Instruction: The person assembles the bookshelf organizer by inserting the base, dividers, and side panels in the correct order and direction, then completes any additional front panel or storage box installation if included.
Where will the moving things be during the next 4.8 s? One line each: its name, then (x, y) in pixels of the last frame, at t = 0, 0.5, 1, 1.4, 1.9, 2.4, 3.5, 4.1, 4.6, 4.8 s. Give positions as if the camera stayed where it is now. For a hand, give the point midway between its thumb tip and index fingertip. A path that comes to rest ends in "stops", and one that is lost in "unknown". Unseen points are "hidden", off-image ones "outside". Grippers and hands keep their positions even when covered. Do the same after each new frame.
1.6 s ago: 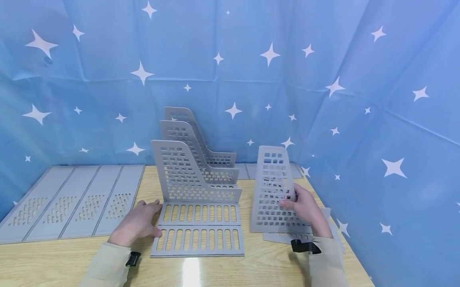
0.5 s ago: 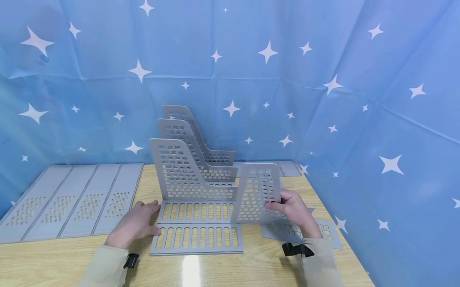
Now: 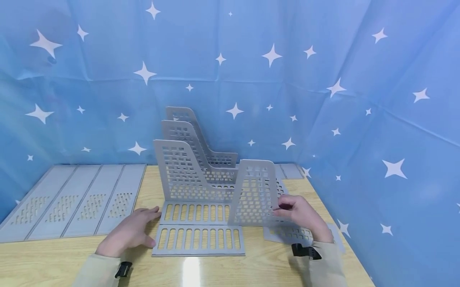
gray perforated L-shaped divider: (257, 203) (249, 201) (233, 204) (214, 204) (214, 203) (189, 205) (184, 203) stops
gray perforated L-shaped divider: (282, 233) (282, 233) (282, 233) (282, 233) (282, 233) (282, 233) (280, 215) (280, 215) (280, 214) (282, 204)
right hand: (279, 212) (279, 213) (264, 215) (247, 216) (273, 221) (256, 222) (291, 210) (294, 217) (295, 215) (297, 205)

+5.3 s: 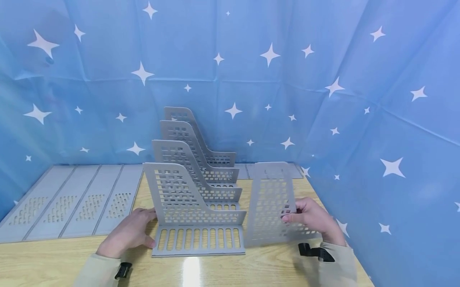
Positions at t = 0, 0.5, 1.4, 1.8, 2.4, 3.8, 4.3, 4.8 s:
gray perforated L-shaped divider: (273, 214) (268, 221) (267, 233) (277, 230) (222, 234) (177, 236) stops
left hand: (166, 231) (166, 230) (163, 232) (163, 232) (163, 232) (164, 240) (158, 220) (173, 180)
right hand: (289, 218) (287, 227) (282, 238) (293, 239) (241, 243) (251, 252) (252, 249) (250, 226)

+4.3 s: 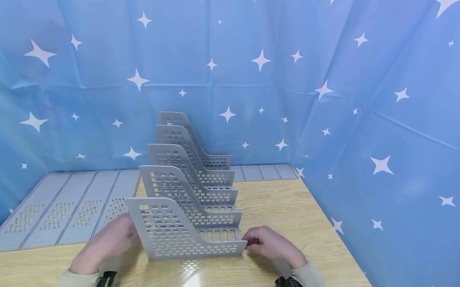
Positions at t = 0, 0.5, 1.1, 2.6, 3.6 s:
gray perforated L-shaped divider: (183, 201) (183, 201) (185, 203) (218, 215) (240, 211)
gray perforated L-shaped divider: (175, 236) (175, 236) (175, 237) (216, 244) (244, 241)
gray slotted organizer base with dividers: (203, 198) (203, 198) (203, 197) (247, 177) (264, 176)
left hand: (155, 222) (170, 181) (174, 172) (145, 196) (123, 204)
right hand: (249, 248) (247, 226) (247, 216) (266, 182) (282, 169)

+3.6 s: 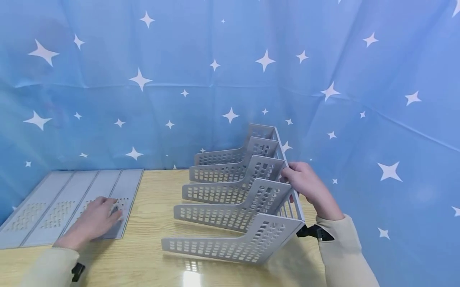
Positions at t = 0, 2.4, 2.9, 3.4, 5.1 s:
gray perforated L-shaped divider: (241, 215) (245, 217) (257, 213) (268, 216) (260, 212)
gray perforated L-shaped divider: (244, 247) (248, 249) (260, 246) (282, 250) (267, 243)
gray slotted organizer base with dividers: (267, 179) (266, 180) (278, 178) (292, 173) (278, 176)
large gray four-section back panel: (75, 206) (118, 215) (122, 221) (145, 221) (166, 209)
left hand: (124, 204) (96, 224) (108, 245) (135, 264) (176, 236)
right hand: (286, 172) (286, 161) (298, 159) (311, 151) (295, 167)

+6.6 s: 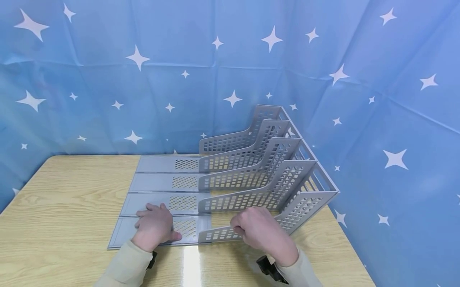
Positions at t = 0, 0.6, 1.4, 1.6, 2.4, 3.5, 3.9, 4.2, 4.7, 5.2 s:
gray perforated L-shaped divider: (284, 223) (262, 231) (277, 227) stops
left hand: (177, 221) (181, 224) (203, 212) (203, 213) (203, 185) (204, 182) (206, 167) (204, 168) (203, 164) (206, 148)
right hand: (255, 229) (255, 214) (316, 171) (316, 170) (318, 174) (315, 170) stops

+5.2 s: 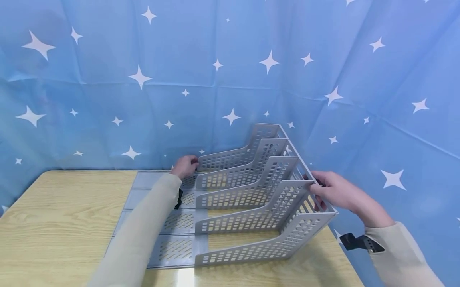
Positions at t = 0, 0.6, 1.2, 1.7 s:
gray perforated L-shaped divider: (278, 246) (278, 246) (274, 249) (269, 251)

